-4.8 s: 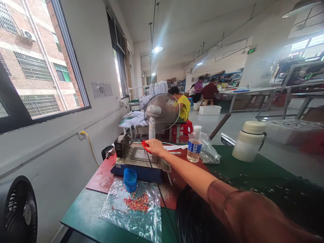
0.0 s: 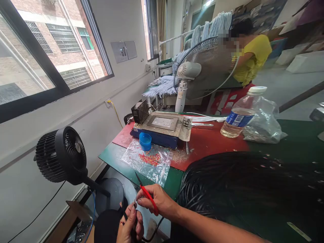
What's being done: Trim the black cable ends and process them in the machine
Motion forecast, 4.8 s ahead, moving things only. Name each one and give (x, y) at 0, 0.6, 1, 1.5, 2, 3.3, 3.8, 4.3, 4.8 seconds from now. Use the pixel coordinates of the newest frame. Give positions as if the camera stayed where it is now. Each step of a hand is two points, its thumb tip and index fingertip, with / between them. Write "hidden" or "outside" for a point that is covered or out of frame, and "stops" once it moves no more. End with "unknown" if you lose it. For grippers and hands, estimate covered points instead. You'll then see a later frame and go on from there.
red-handled scissors: (146, 193) (145, 203) (146, 195) (145, 196) (145, 197) (145, 197) (143, 204) (145, 200) (144, 204)
black cable: (153, 233) (149, 234) (153, 236) (152, 235) (156, 238) (154, 236) (160, 237) (151, 233) (151, 236)
black cable: (125, 215) (129, 215) (128, 217) (128, 217) (128, 219) (127, 219) (125, 219) (128, 220) (130, 227)
left hand: (135, 207)/(139, 216) (137, 206)/(138, 205) (137, 207)/(141, 206) (136, 207)/(139, 206) (136, 208)/(143, 218) (136, 209)/(139, 213) (135, 212)/(139, 230) (136, 211)/(136, 209) (138, 218)/(140, 220)
right hand: (139, 202)/(137, 203) (141, 203)/(144, 208) (139, 200)/(141, 205) (139, 205)/(139, 207) (141, 204)/(140, 208) (138, 206)/(140, 208) (139, 205)/(142, 210) (138, 208)/(143, 211) (142, 208)/(148, 212)

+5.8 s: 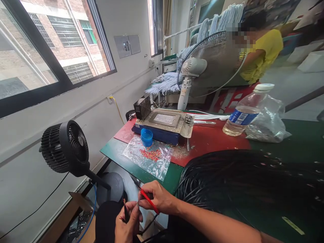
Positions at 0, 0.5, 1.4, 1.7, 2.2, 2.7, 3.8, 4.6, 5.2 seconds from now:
red-handled scissors: (144, 194) (143, 195) (144, 207) (144, 209) (144, 201) (148, 196) stops
black cable: (150, 224) (145, 223) (137, 222) (135, 224) (142, 223) (149, 224) (151, 228) (150, 224) (148, 222)
black cable: (126, 213) (120, 213) (120, 211) (119, 212) (121, 209) (127, 210) stops
left hand: (137, 205)/(138, 205) (130, 201)/(130, 200) (130, 200)/(129, 202) (129, 201)/(129, 203) (131, 202)/(131, 200) (138, 205)/(138, 201) (136, 201)/(139, 217) (134, 199)/(137, 204) (134, 199)/(136, 200)
right hand: (141, 204)/(142, 205) (137, 207)/(139, 204) (140, 215)/(152, 212) (140, 222)/(150, 215) (138, 209)/(148, 212) (138, 197)/(147, 205) (139, 197)/(149, 209) (138, 204)/(148, 208) (137, 202)/(148, 205)

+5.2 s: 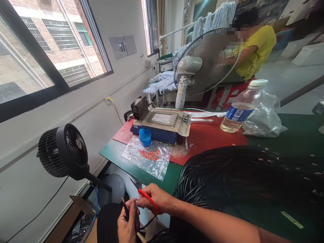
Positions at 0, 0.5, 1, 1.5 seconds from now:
left hand: (134, 201)/(136, 202) (137, 204)/(137, 201) (134, 201)/(138, 209) (134, 201)/(139, 212)
right hand: (136, 204)/(148, 206) (136, 193)/(145, 202) (137, 197)/(147, 203) (138, 195)/(146, 202)

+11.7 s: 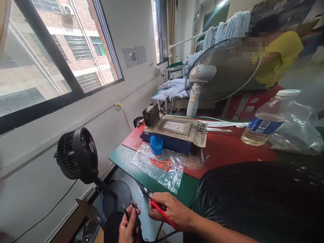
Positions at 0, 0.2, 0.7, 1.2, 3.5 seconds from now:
red-handled scissors: (157, 207) (158, 217) (159, 218) (160, 218) outside
black cable: (165, 237) (153, 240) (152, 242) (149, 240) (285, 169)
right hand: (148, 216)/(153, 215) (149, 218)/(155, 234) (150, 219)/(158, 241) (151, 220)/(159, 242) (316, 172)/outside

